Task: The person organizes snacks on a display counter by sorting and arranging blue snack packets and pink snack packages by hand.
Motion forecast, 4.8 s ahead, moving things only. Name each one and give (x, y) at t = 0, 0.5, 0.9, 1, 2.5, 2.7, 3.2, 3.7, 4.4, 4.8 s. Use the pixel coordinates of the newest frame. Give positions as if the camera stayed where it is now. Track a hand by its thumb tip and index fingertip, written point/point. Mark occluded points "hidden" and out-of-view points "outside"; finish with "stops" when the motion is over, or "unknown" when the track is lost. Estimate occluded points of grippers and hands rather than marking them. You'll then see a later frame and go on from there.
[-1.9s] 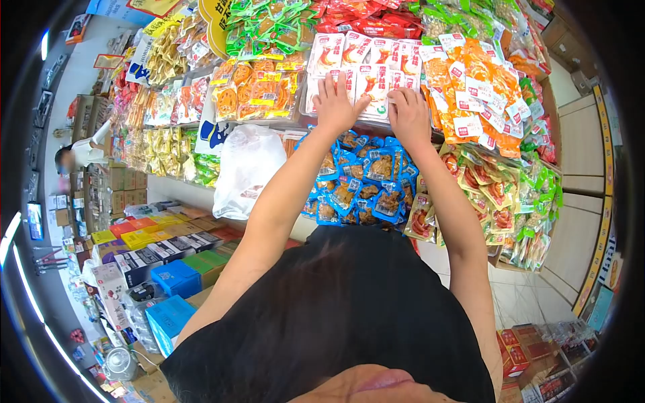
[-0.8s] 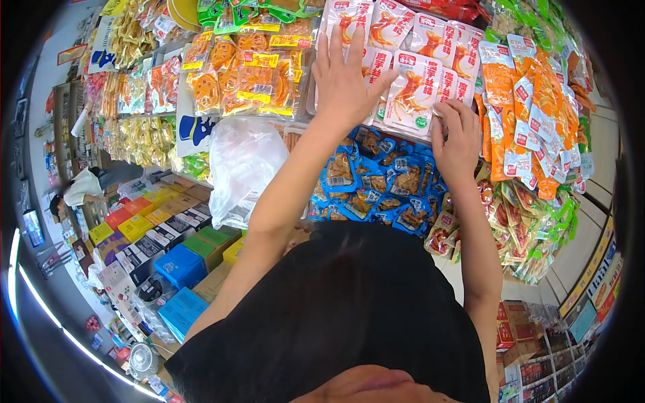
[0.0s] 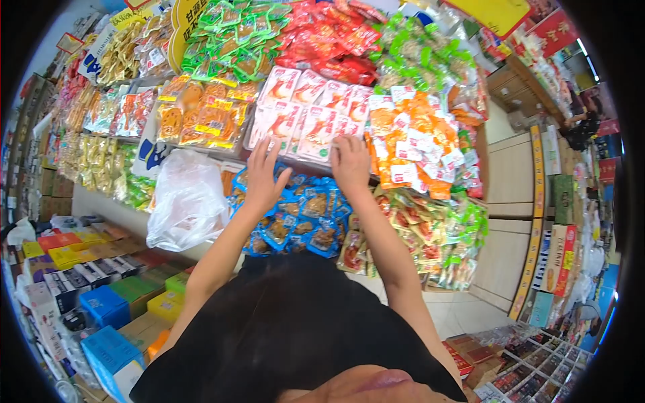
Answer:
left hand: (288, 169)/(278, 142) (269, 216)/(267, 203) (265, 245)/(263, 241) (263, 248)/(261, 243) (251, 273)/(249, 273) (249, 271)/(247, 270) (251, 283)/(251, 282) (260, 274)/(261, 269) (262, 285)/(265, 274) (264, 282)/(269, 270)
right hand: (336, 150)/(337, 142) (339, 151)/(336, 141) (316, 224)/(316, 218) (315, 238)/(316, 232) (337, 277)/(341, 277) (337, 274)/(341, 280) (330, 276)/(334, 274) (329, 276)/(329, 272) stops

